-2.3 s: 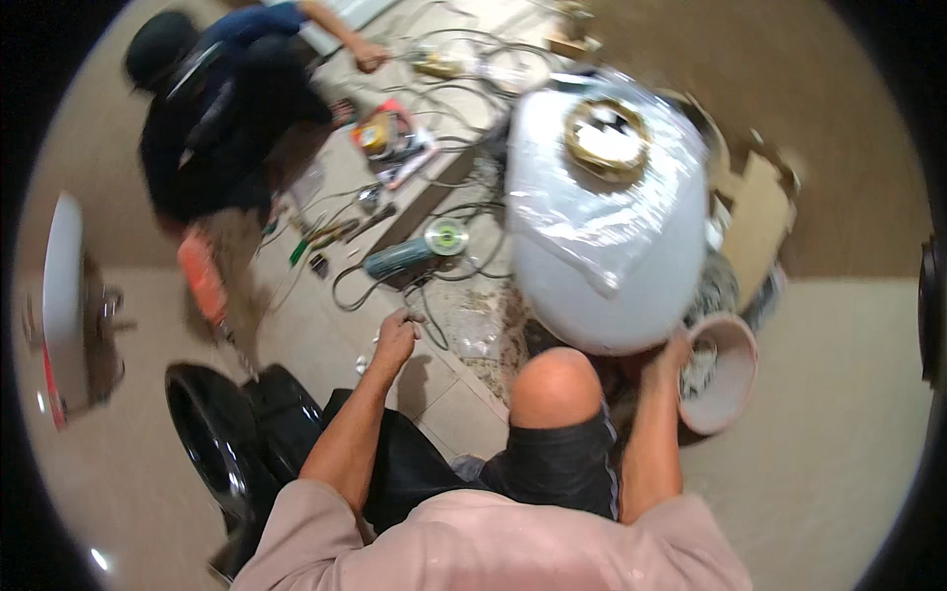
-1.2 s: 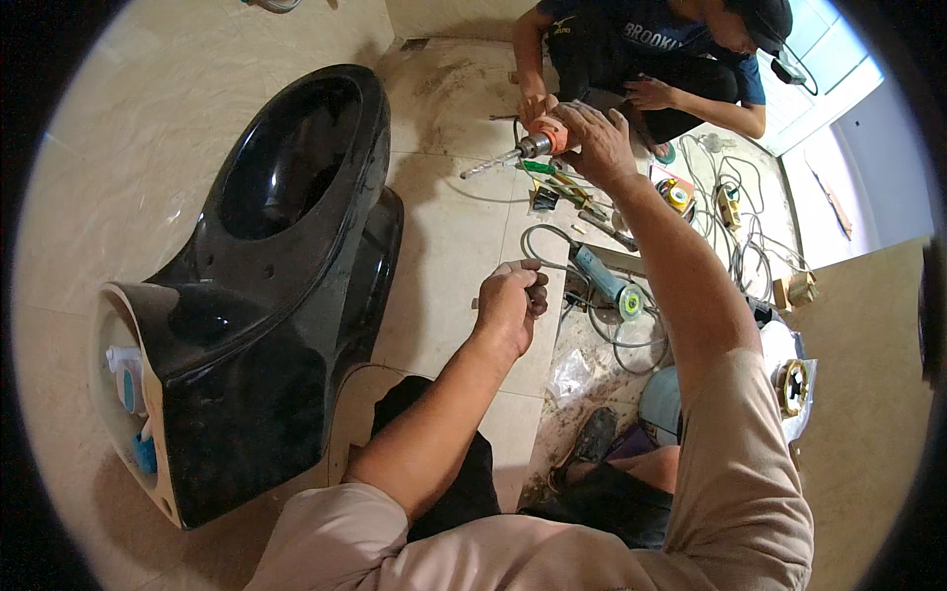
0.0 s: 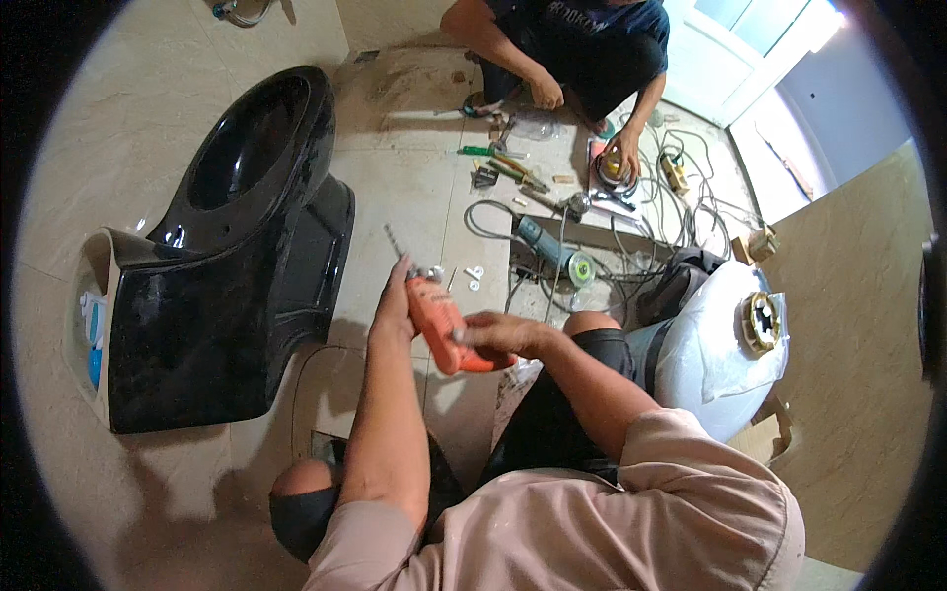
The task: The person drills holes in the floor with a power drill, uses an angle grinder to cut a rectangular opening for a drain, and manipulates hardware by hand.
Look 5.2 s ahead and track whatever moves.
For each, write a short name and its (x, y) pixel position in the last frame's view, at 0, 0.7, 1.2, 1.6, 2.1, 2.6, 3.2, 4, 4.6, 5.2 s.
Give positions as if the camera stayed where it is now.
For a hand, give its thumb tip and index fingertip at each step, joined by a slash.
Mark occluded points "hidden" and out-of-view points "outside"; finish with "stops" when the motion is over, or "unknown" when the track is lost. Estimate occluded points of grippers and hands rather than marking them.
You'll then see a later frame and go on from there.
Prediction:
orange power drill: (440, 325) (456, 381) (463, 366) (463, 368) (457, 371) (453, 366) (465, 354) (467, 342) (469, 335) (458, 353)
left hand: (406, 253)/(430, 270) (427, 331)/(437, 347) (450, 306)/(445, 316) (451, 309)/(449, 319) (438, 313)/(438, 326) (429, 306)/(424, 323) (452, 290)/(446, 302) (419, 326)/(428, 323) (439, 339)/(442, 334) (421, 287)/(434, 305)
right hand: (451, 334)/(461, 349) (491, 399)/(484, 370) (489, 391)/(489, 367) (489, 391)/(493, 372) (489, 389)/(491, 374) (479, 392)/(482, 373) (486, 384)/(489, 367) (483, 377)/(487, 358) (484, 371)/(489, 355) (486, 383)/(480, 358)

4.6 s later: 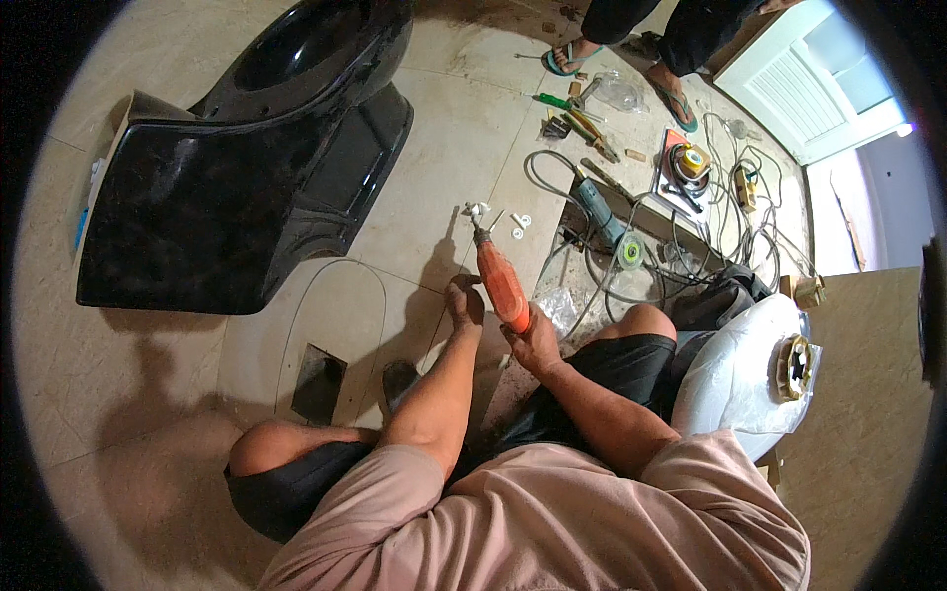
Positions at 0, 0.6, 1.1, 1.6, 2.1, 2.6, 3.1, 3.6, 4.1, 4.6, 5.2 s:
orange power drill: (500, 284) (482, 300) (493, 300) (500, 299) (495, 300) (483, 315) (486, 307) (490, 301) (493, 300) stops
left hand: (466, 281)/(470, 276) (462, 220)/(471, 242) (485, 232)/(474, 242) (490, 229)/(480, 244) (487, 236)/(479, 245) (471, 250)/(459, 266) (475, 230)/(468, 247) (482, 228)/(470, 242) (490, 233)/(479, 240) stops
right hand: (505, 327)/(515, 311) (504, 340)/(505, 311) (505, 337)/(512, 318) (507, 336)/(510, 319) (508, 335)/(514, 308) (493, 358)/(505, 299) (505, 347)/(514, 313) (507, 344)/(512, 314) stops

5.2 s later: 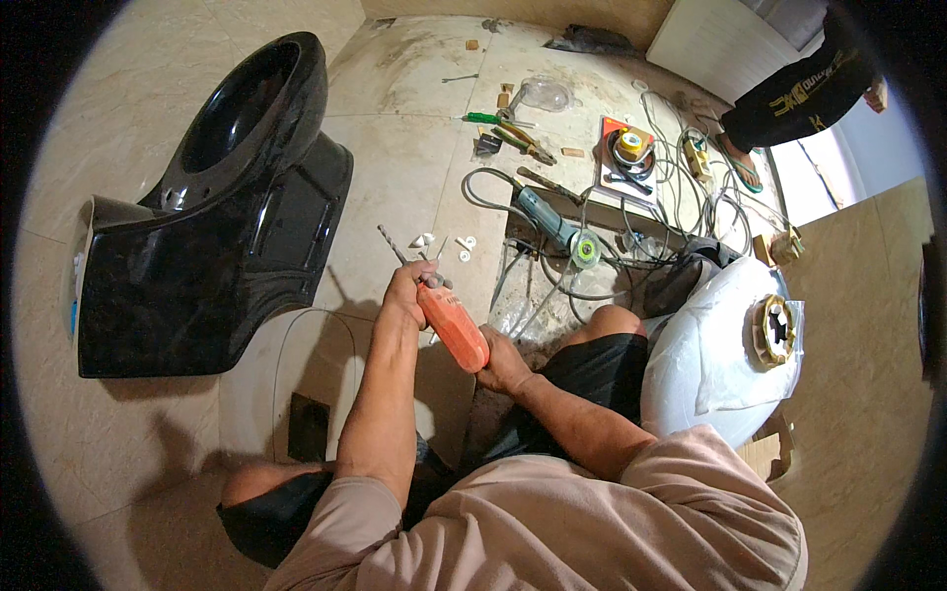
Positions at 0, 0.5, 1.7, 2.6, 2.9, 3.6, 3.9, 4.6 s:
orange power drill: (453, 324) (454, 322) (450, 311) (405, 335) (388, 341) (415, 326) stops
white plastic wall plug: hidden hidden hidden hidden (434, 331) (451, 283) stops
left hand: (432, 261)/(427, 270) (435, 259)/(427, 270) (446, 274)/(448, 271) (396, 310)/(403, 287) (380, 319)/(393, 299) (409, 304)/(414, 297) (411, 303)/(409, 295) (377, 292)/(378, 280)
right hand: (469, 359)/(470, 339) (471, 362)/(472, 340) (504, 313)/(497, 266) (522, 224)/(517, 217) (452, 327)/(447, 314) (551, 151)/(576, 125) (606, 104)/(615, 82) (564, 150)/(573, 133)

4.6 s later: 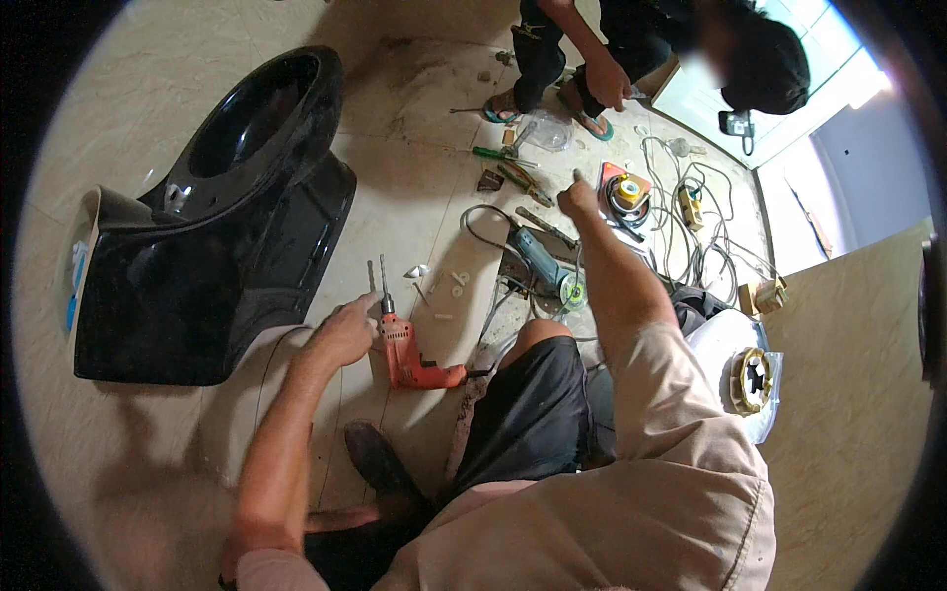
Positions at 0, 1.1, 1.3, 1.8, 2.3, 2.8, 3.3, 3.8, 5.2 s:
small metal chuck key: hidden hidden (188, 436) (194, 429) (199, 418) (197, 421) (202, 420) (198, 408) hidden
left hand: (372, 320)/(373, 308) (199, 413)/(194, 408) (213, 415)/(206, 380) (216, 411)/(206, 377) (224, 409)/(210, 377) (220, 412)/(211, 382) (218, 417)/(212, 412) (225, 407)/(220, 383) (330, 389)/(342, 390)
right hand: (564, 193)/(574, 177) (528, 261)/(530, 262) (516, 278)/(521, 274) (502, 277)/(507, 274) (499, 278)/(504, 276) (498, 278)/(501, 278) (503, 276)/(508, 273) (526, 255)/(524, 256) (401, 343)/(431, 333)

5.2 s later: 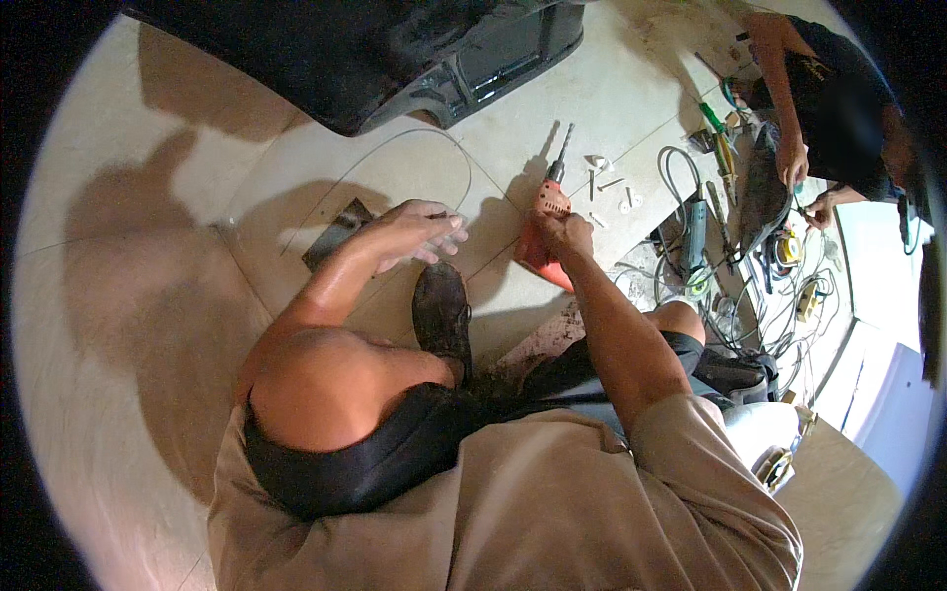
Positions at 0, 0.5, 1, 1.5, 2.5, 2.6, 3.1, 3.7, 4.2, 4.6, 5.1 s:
orange power drill: (545, 229) (597, 286) (639, 403) (637, 416) (614, 414) (617, 416) (607, 422) (609, 415) (613, 418) (650, 418) (631, 419)
small metal chuck key: hidden hidden hidden (698, 284) (649, 285) (650, 286) (654, 288) (646, 281) (640, 283) (651, 295) (649, 292)
left hand: (460, 220)/(462, 226) (548, 221)/(499, 159) (595, 272)/(611, 278) (621, 299)/(618, 287) (605, 278)/(630, 289) (606, 283)/(631, 295) (617, 288)/(633, 317) (599, 264)/(625, 300) (595, 262)/(627, 304) (596, 268)/(627, 302) (605, 268)/(634, 299)
right hand: (536, 215)/(563, 225) (565, 264)/(582, 237) (578, 380)/(592, 313) (703, 301)/(708, 289) (661, 296)/(668, 296) (661, 303)/(665, 299) (656, 299)/(661, 301) (651, 300)/(656, 293) (648, 295)/(654, 291) (661, 304)/(666, 303) (654, 301)/(661, 300)

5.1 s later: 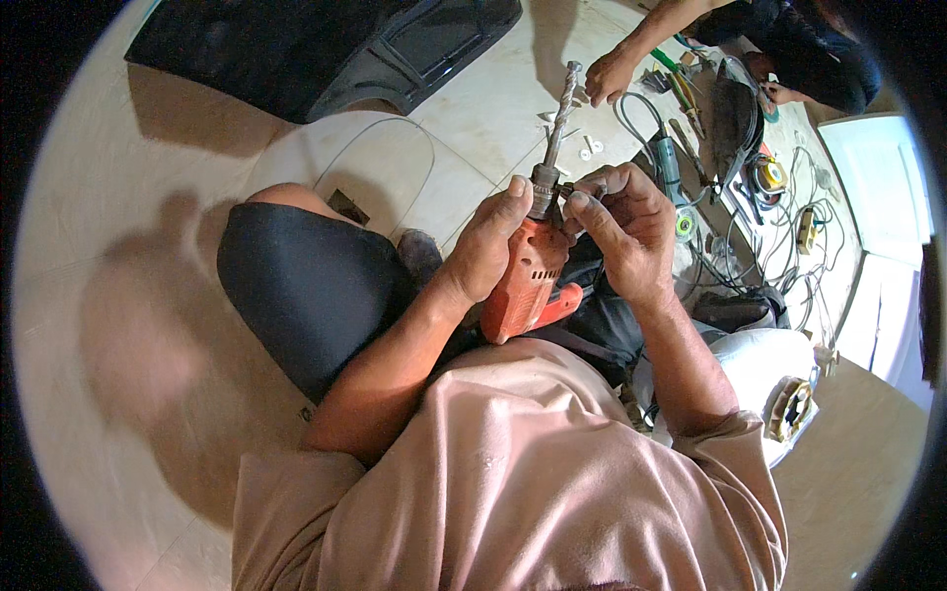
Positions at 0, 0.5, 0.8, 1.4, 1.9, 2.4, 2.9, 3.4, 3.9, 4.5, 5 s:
orange power drill: (528, 281) (532, 284) (533, 285) (516, 279) (511, 275) (501, 282) (500, 276) (497, 274) (494, 277) (501, 290) (504, 287)
small metal chuck key: (570, 191) (563, 183) (558, 174) (532, 174) (512, 168) (497, 178) (512, 161) (505, 166) (498, 171) (502, 175) (506, 179)
left hand: (518, 176)/(568, 208) (525, 182)/(569, 202) (526, 179)/(569, 200) (501, 175)/(545, 196) (476, 174)/(521, 186) (464, 177)/(507, 195) (474, 174)/(504, 199) (464, 174)/(504, 192) (466, 169)/(499, 199) (474, 182)/(498, 216) (474, 180)/(506, 215)
right hand: (576, 198)/(585, 197) (572, 188)/(576, 189) (577, 163)/(562, 180) (553, 142)/(545, 176) (528, 145)/(521, 172) (507, 152)/(498, 174) (504, 179)/(502, 176) (498, 144)/(511, 182) (502, 140)/(510, 170) (487, 165)/(504, 173) (528, 190)/(511, 173)

